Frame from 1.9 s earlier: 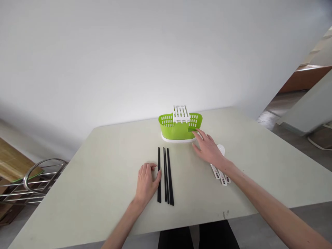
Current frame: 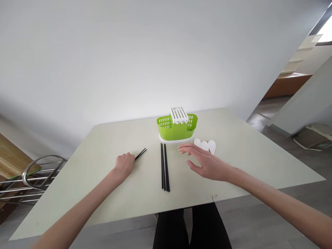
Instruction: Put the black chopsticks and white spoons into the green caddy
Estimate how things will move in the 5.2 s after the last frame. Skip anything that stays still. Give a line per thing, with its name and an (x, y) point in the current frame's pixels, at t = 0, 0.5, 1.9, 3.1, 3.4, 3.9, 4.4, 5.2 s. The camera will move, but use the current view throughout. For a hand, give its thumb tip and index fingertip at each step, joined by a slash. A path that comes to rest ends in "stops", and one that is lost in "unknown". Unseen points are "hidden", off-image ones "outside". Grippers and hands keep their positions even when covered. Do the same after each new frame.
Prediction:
pair of black chopsticks: (135, 159) (155, 169) (172, 96) (166, 116) (168, 112) stops
pair of black chopsticks: (167, 168) (167, 168) (167, 168) (167, 168) (167, 168) (167, 168) (183, 171) (182, 178)
left hand: (131, 167)/(131, 169) (158, 168)/(153, 174) (139, 145)/(142, 151) (140, 148)/(141, 155) (141, 148)/(142, 154) (143, 148)/(143, 155) (143, 148)/(143, 154) (174, 150)/(174, 155)
right hand: (189, 161)/(178, 153) (165, 158)/(164, 156) (173, 82)/(180, 90) (164, 101)/(166, 98) (165, 143)/(169, 143) (166, 154)/(169, 154) (174, 161)/(174, 162) (178, 168)/(190, 171)

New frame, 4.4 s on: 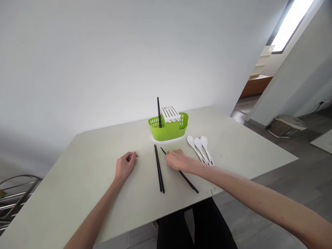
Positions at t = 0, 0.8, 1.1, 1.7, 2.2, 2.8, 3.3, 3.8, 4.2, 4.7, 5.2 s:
pair of black chopsticks: (180, 172) (180, 177) (186, 174) (150, 102) (153, 112) stops
pair of black chopsticks: (159, 169) (159, 169) (159, 169) (159, 169) (159, 169) (159, 169) (159, 169) (144, 158) (161, 149) (173, 150) (134, 101)
left hand: (136, 153)/(137, 159) (170, 149)/(170, 154) (178, 144)/(176, 151) (142, 81)/(142, 87) (151, 99)/(149, 103) (152, 104)/(149, 105) (159, 156)/(153, 159) (142, 160)/(143, 164) (160, 139)/(159, 145) (171, 144)/(170, 146) (131, 95)/(130, 99)
right hand: (170, 162)/(170, 164) (175, 166)/(187, 168) (182, 164)/(192, 167) (223, 147)/(220, 153) (221, 147)/(219, 153) (220, 147)/(219, 153) (220, 150)/(219, 154) (220, 151)/(219, 155) (211, 154)/(210, 157) (186, 160)/(174, 165) (187, 166)/(181, 164)

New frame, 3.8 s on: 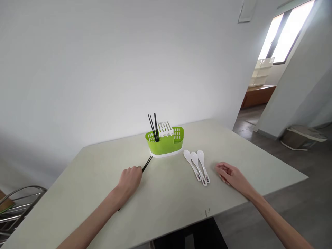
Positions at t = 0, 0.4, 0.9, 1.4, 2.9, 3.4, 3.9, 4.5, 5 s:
pair of black chopsticks: (140, 173) (153, 165) (165, 166) (130, 120) (151, 127) stops
white soup spoon: (203, 165) (203, 165) (203, 165) (203, 165) (203, 165) (204, 163) (202, 142) (147, 130) hidden
left hand: (138, 174)/(139, 179) (152, 156)/(152, 160) (162, 160)/(163, 161) (127, 116)/(127, 119) (121, 170)/(120, 169) (115, 182)/(115, 181) (117, 182)/(118, 182) (116, 183)/(119, 183) (116, 184)/(119, 185)
right hand: (215, 167)/(216, 171) (204, 171)/(204, 173) (175, 177)/(167, 181) (180, 182)/(175, 180) (191, 172)/(189, 171) (200, 154)/(201, 155) (201, 131)/(199, 127) (144, 120)/(145, 120) (145, 135)/(145, 136)

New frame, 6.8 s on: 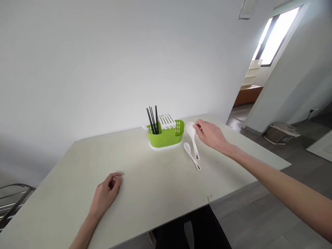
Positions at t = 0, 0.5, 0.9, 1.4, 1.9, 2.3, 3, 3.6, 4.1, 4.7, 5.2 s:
white soup spoon: (193, 138) (153, 117) (150, 132) (155, 132) stops
white soup spoon: (191, 156) (191, 156) (191, 156) (191, 156) (193, 156) (178, 168) (167, 174) (141, 128) (154, 126) (150, 123) (150, 123)
left hand: (121, 178)/(122, 177) (120, 179)/(122, 179) (121, 180)/(123, 179) (120, 180)/(122, 179) (121, 178)/(122, 177) (121, 177)/(121, 177) (156, 175)/(159, 177) (133, 132)/(131, 133) (158, 127)/(152, 125) (157, 138)/(151, 131) (135, 134)/(138, 125)
right hand: (196, 126)/(196, 130) (155, 108)/(158, 111) (153, 129)/(153, 132) (158, 136)/(155, 137) (192, 151)/(195, 149) (178, 168)/(182, 170) (170, 180)/(175, 179) (209, 158)/(206, 152) (210, 158)/(206, 153) (210, 159)/(205, 153) (209, 160)/(204, 155)

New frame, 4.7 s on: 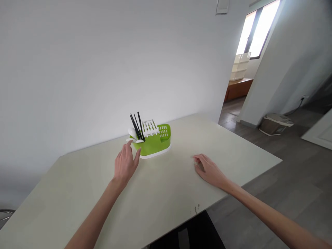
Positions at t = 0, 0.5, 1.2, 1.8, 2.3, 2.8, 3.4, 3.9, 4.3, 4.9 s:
green utensil caddy: (154, 140) (154, 140) (154, 140) (154, 140) (154, 140) (154, 140) (154, 140) (153, 142) (153, 142) (173, 130)
white soup spoon: (132, 133) (132, 133) (131, 136) (130, 140) (130, 137) stops
left hand: (139, 150)/(133, 143) (116, 148)/(118, 137) (118, 144)/(130, 131) (119, 145)/(129, 135) (117, 146)/(121, 132) (111, 168)/(111, 162) (108, 176)/(108, 169) (108, 176)/(107, 169) (107, 177)/(107, 170) (109, 183)/(109, 173)
right hand: (198, 166)/(193, 160) (197, 166)/(193, 162) (197, 165)/(193, 162) (198, 165)/(194, 162) (198, 165)/(194, 162) (198, 166)/(194, 162) (187, 163)/(181, 153) (169, 154)/(162, 143) (173, 152)/(162, 142) (189, 141)/(182, 131)

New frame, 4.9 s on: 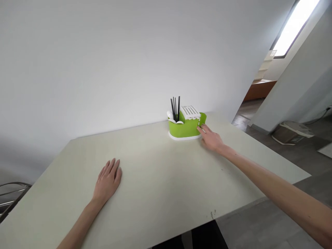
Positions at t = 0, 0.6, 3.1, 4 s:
green utensil caddy: (187, 125) (200, 121) stops
left hand: (120, 170)/(119, 161) (119, 170)/(119, 161) (129, 211)/(123, 190) (130, 211)/(123, 191)
right hand: (204, 138)/(197, 128) (215, 135)/(211, 121) (191, 173)/(188, 158) (191, 171)/(189, 159)

